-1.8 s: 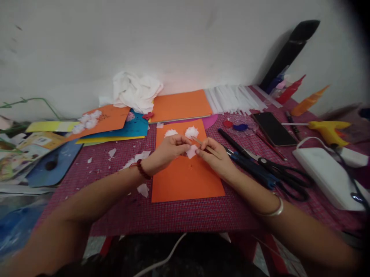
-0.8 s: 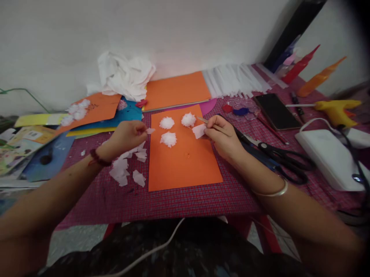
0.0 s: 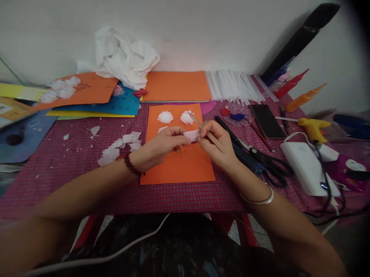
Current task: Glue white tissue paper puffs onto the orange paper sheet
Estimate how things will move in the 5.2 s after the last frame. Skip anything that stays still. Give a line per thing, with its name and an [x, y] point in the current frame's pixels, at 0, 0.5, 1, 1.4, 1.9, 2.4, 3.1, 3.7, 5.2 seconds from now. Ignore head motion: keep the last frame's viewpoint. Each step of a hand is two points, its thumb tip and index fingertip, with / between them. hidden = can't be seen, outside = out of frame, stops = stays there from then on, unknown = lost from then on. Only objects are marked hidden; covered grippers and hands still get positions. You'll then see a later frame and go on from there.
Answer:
wooden stick tool: [206, 132] [217, 128] [212, 125] [208, 124] [204, 126] [202, 126] [203, 127] [207, 124] [198, 131]
white tissue piece: [191, 136] [184, 132] [187, 142] [187, 142] [187, 145] stops
left hand: [189, 140]/[187, 142] [174, 131]/[172, 138] [179, 143]/[178, 148] [179, 143]/[178, 149] stops
right hand: [198, 139]/[204, 138] [205, 123]/[203, 124] [204, 123]/[199, 126] [203, 120]/[197, 129] [198, 124]/[194, 132] [195, 124]/[193, 134] [197, 124]/[196, 133] [200, 121]/[198, 130] [189, 135]/[188, 141]

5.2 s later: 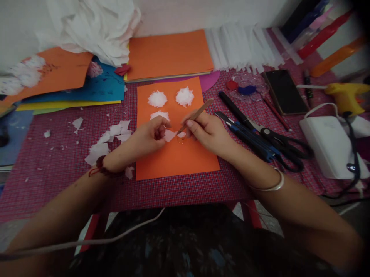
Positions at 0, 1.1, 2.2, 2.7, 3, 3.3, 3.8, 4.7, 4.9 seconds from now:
wooden stick tool: [195, 115] [204, 106] [190, 117] [206, 100] [198, 109] [197, 109] [209, 103] stops
right hand: [183, 121]/[183, 128] [192, 109]/[188, 120] [180, 126]/[179, 127] [194, 105]/[192, 116] [188, 107]/[186, 117] [187, 107]/[188, 118] [202, 107]/[200, 111] [199, 111]/[199, 116] [201, 111]/[200, 116]

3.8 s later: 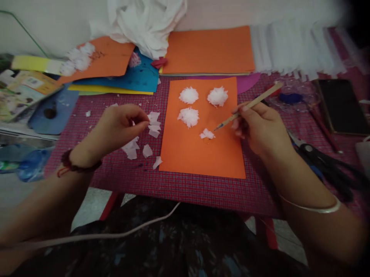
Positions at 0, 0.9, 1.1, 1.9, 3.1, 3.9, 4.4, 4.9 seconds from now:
wooden stick tool: [247, 106] [243, 111] [246, 109] [244, 111] [245, 111] [236, 113] [242, 110] [254, 104]
white tissue piece: [113, 105] [113, 105] [113, 105] [109, 97] [201, 123] [205, 131] [211, 134] [215, 125]
left hand: [145, 123]/[147, 126] [144, 112]/[144, 113] [93, 98]/[93, 98] [118, 101]/[113, 107] [200, 124]/[195, 125] [203, 126]/[198, 130] [210, 131]/[205, 137] [212, 120]/[208, 125]
right hand: [238, 109]/[236, 113] [234, 113]/[233, 118] [236, 113]/[234, 118] [235, 111]/[235, 117] [231, 105]/[233, 113] [221, 110]/[225, 116] [225, 107]/[229, 113] [239, 99]/[239, 107]

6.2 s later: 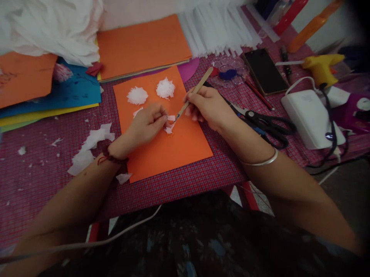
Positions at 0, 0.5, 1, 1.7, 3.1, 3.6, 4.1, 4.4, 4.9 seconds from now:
wooden stick tool: [193, 95] [186, 102] [191, 97] [192, 99] [193, 98] [191, 99] [189, 101] [192, 98] [189, 102]
white tissue piece: [171, 118] [166, 112] [167, 119] [177, 136] [179, 132] [175, 132] [170, 129] stops
left hand: [170, 119]/[167, 120] [162, 114]/[159, 116] [168, 119]/[162, 124] [173, 133]/[173, 140] [173, 129]/[170, 136] [170, 128]/[167, 135] [156, 123]/[161, 125] stops
right hand: [184, 94]/[186, 101] [175, 103]/[178, 108] [182, 97]/[185, 103] [185, 104]/[187, 109] [186, 105]/[187, 111] [179, 106]/[184, 110] [176, 105]/[182, 108] [181, 97]/[186, 103] [174, 103]/[183, 108]

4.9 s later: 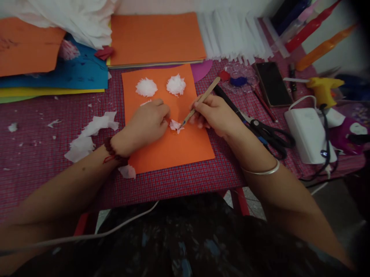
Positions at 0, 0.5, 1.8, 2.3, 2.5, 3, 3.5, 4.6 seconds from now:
wooden stick tool: [200, 102] [203, 98] [199, 102] [202, 99] [205, 98] [196, 110] [189, 116] [193, 105]
white tissue piece: [127, 172] [127, 172] [128, 172] [159, 136] [166, 131] [172, 130] [174, 129] [175, 126]
left hand: [164, 119]/[167, 123] [164, 119]/[168, 123] [132, 170]/[124, 174] [160, 133]/[152, 138] [164, 128]/[162, 132] [169, 125]/[170, 128] [166, 122]/[170, 123] [168, 126]/[170, 128]
right hand: [185, 100]/[193, 107] [189, 97]/[195, 106] [189, 100]/[193, 106] [187, 100]/[188, 108] [190, 99]/[190, 106] [181, 115]/[180, 122] [178, 121]/[176, 125] [180, 105]/[185, 111]

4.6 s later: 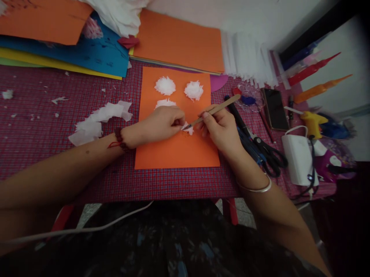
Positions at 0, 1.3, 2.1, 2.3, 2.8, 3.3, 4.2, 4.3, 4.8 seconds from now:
wooden stick tool: [212, 112] [214, 112] [211, 111] [211, 111] [227, 106] [220, 107] [208, 131] [205, 135] [261, 127]
left hand: [181, 127]/[181, 129] [130, 113]/[128, 118] [183, 123]/[180, 124] [182, 124]/[180, 124] [183, 122]/[178, 123] [184, 133]/[181, 134] [185, 123]/[181, 122] [185, 122]/[179, 121] [185, 124]/[181, 123]
right hand: [200, 110]/[202, 116] [203, 109]/[205, 114] [202, 110]/[203, 114] [200, 109]/[202, 115] [227, 97]/[227, 104] [218, 100]/[214, 108] [197, 133]/[191, 136] [193, 145]/[188, 146] [227, 124]/[214, 132]

